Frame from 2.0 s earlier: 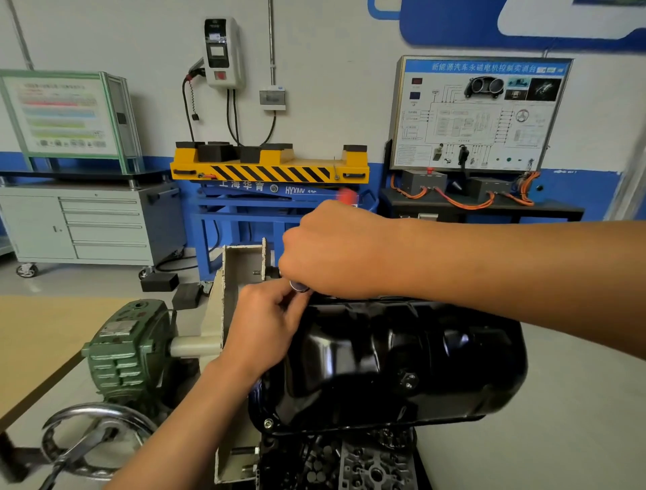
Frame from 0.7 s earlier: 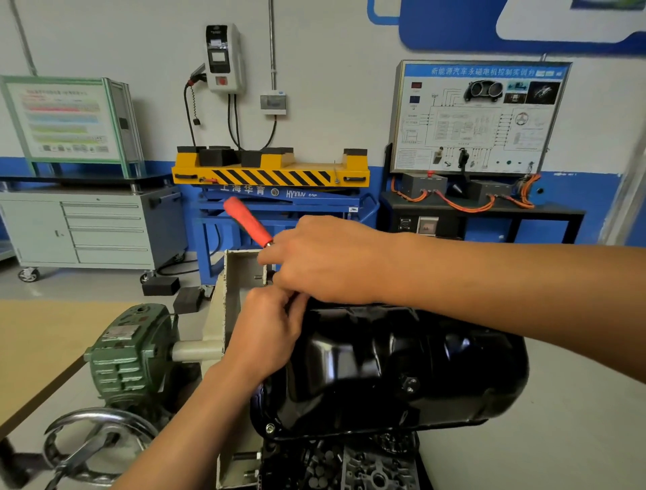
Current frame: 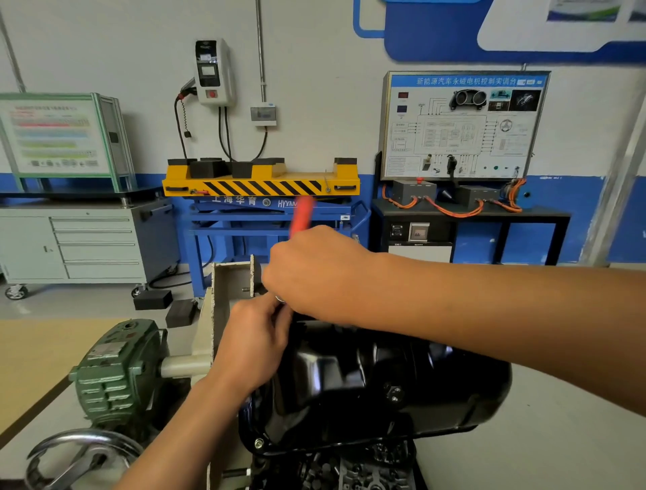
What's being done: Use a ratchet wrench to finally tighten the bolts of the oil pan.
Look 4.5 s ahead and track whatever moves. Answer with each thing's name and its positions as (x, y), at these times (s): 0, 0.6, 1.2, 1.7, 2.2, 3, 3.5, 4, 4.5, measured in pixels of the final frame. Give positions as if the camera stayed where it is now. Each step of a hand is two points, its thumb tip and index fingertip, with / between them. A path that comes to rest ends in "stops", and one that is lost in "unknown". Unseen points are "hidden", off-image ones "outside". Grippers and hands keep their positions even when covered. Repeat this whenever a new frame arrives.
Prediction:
red-handled ratchet wrench: (295, 242) (303, 249) (319, 263) (334, 286) (388, 264) (388, 301) (368, 282) (372, 272) (298, 278)
left hand: (284, 305)/(286, 321) (293, 303)/(292, 315) (282, 308)/(274, 333) (287, 319)/(290, 303) (264, 320)/(278, 300) (354, 337)/(343, 332) (336, 304)/(346, 321) (340, 293)/(334, 306) (351, 302)/(343, 323)
right hand: (288, 269)/(296, 281) (300, 266)/(303, 278) (260, 313)/(298, 286) (279, 293)/(297, 303) (326, 276)/(362, 283) (326, 307)/(347, 314) (325, 287)/(334, 283) (380, 220)/(397, 270) (256, 261)/(267, 275)

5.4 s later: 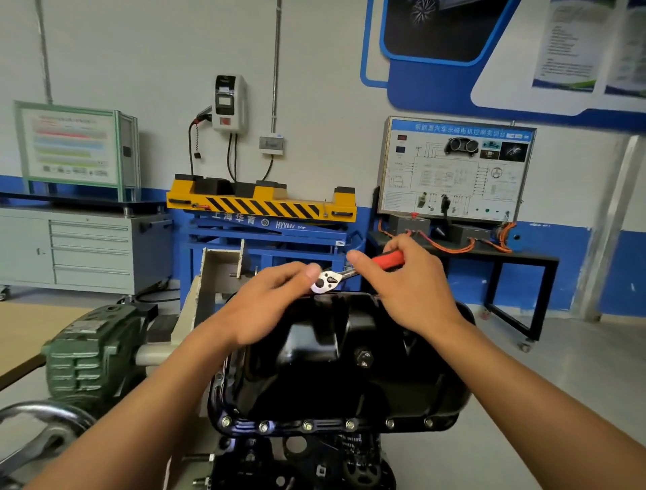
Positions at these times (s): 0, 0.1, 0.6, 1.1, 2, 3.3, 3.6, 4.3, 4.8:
red-handled ratchet wrench: (365, 267) (362, 257) (307, 242) (352, 258) (322, 241) (331, 224) (349, 280) (328, 227) (347, 260)
left hand: (324, 270)/(328, 293) (311, 264)/(320, 295) (307, 267)/(308, 299) (319, 277)/(313, 305) (310, 273)/(314, 302) (320, 274)/(327, 268) (313, 265)/(325, 266) stops
right hand: (351, 251)/(381, 264) (343, 244)/(372, 247) (268, 228)/(288, 206) (349, 231)/(375, 251) (306, 193)/(318, 212) (323, 193)/(325, 189) (355, 291)/(395, 312) (336, 229)/(320, 205) (319, 255)/(314, 248)

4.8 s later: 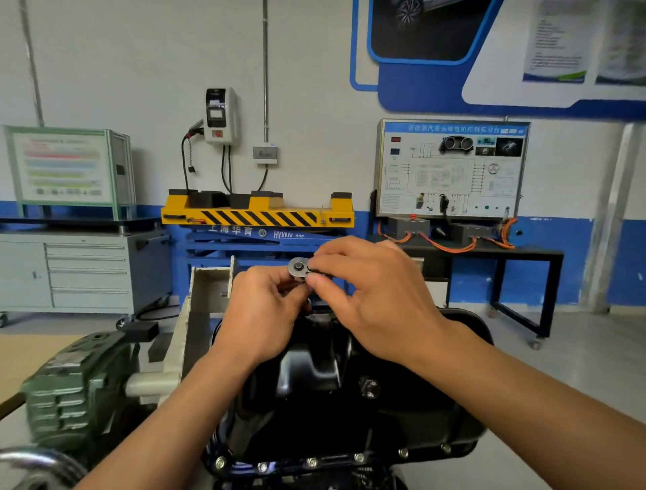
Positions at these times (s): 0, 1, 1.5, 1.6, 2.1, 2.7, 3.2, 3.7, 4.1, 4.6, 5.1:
red-handled ratchet wrench: (343, 275) (298, 330) (327, 308) (340, 298) (344, 285) (320, 239) (335, 290) (351, 281) (326, 238) (256, 299) (264, 268)
left hand: (309, 281)/(321, 285) (305, 292)/(321, 290) (305, 286)/(322, 288) (308, 283)/(321, 284) (312, 285)/(324, 286) (318, 289)/(318, 299) (302, 277)/(311, 285) (312, 283)/(315, 297) (328, 288)/(312, 305) (297, 321)/(300, 308) (241, 263)/(247, 268)
right hand: (311, 272)/(306, 264) (291, 308)/(315, 285) (307, 296)/(299, 274) (319, 286)/(308, 278) (333, 289)/(315, 289) (323, 244)/(321, 154) (346, 295)/(348, 292) (367, 256)/(377, 254) (331, 183)/(332, 214) (269, 290)/(296, 306) (287, 284)/(307, 297)

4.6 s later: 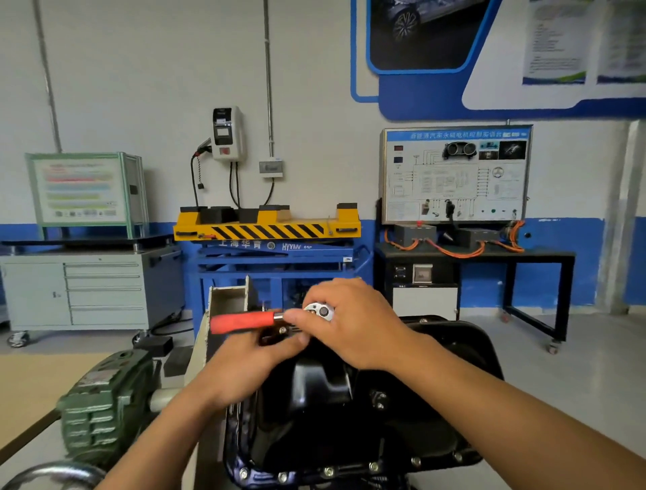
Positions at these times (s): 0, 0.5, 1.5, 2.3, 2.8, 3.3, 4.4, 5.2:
red-handled ratchet wrench: (273, 318) (279, 290) (272, 285) (279, 297) (331, 338) (283, 303) (317, 340) (343, 344)
left hand: (310, 337)/(313, 325) (259, 287)/(264, 291) (255, 295)/(257, 276) (252, 321)/(253, 288) (364, 408)/(318, 378) (253, 339)/(258, 310) (333, 377)/(324, 352) (375, 406)/(332, 388)
right hand: (285, 311)/(309, 324) (301, 304)/(319, 314) (307, 312)/(308, 315) (310, 308)/(310, 311) (314, 307)/(313, 311) (312, 311)/(312, 312) (318, 310)/(311, 309) (314, 310)/(314, 315)

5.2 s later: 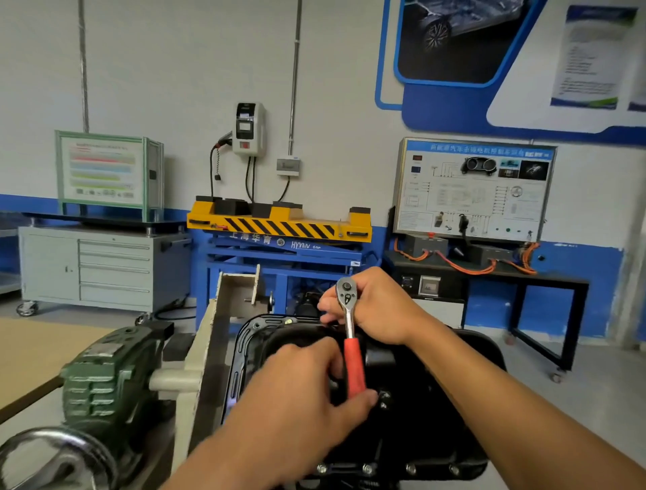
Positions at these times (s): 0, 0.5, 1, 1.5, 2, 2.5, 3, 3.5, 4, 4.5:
red-handled ratchet wrench: (351, 339) (295, 297) (289, 279) (331, 338) (293, 273) (327, 346) (296, 274) (355, 350) (288, 310) (329, 255)
left hand: (382, 403)/(338, 381) (264, 321)/(261, 304) (254, 287)/(252, 272) (349, 401)/(317, 358) (275, 274)/(286, 265) (346, 396)/(297, 376) (277, 284)/(282, 252) (393, 421)/(335, 414) (292, 328)/(292, 308) (316, 252)/(327, 214)
right hand: (324, 304)/(324, 309) (322, 306)/(321, 309) (322, 303)/(317, 295) (330, 309)/(322, 302) (323, 308)/(317, 301) (326, 316)/(328, 308) (323, 317)/(331, 310) stops

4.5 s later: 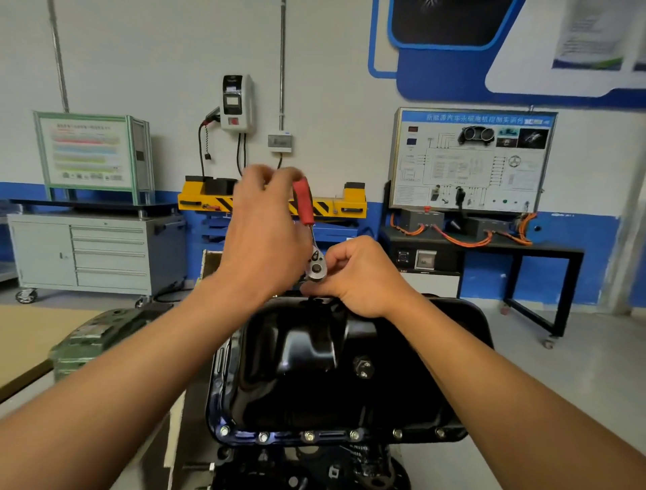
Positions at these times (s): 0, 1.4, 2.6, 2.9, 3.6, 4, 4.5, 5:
red-handled ratchet wrench: (308, 226) (272, 257) (345, 226) (329, 216) (349, 226) (367, 241) (369, 287) (328, 219)
left hand: (294, 223)/(304, 183) (336, 277)/(303, 292) (331, 279)/(340, 275) (333, 278)/(337, 278) (330, 279)/(337, 275) (330, 273)/(336, 273) (329, 272)/(329, 264) (323, 266)/(318, 273)
right hand: (300, 292)/(314, 283) (312, 268)/(341, 268) (324, 238)/(339, 265) (311, 249)/(340, 262) (324, 240)/(333, 261) (339, 216)/(357, 231) (329, 270)/(330, 251) (332, 240)/(330, 244)

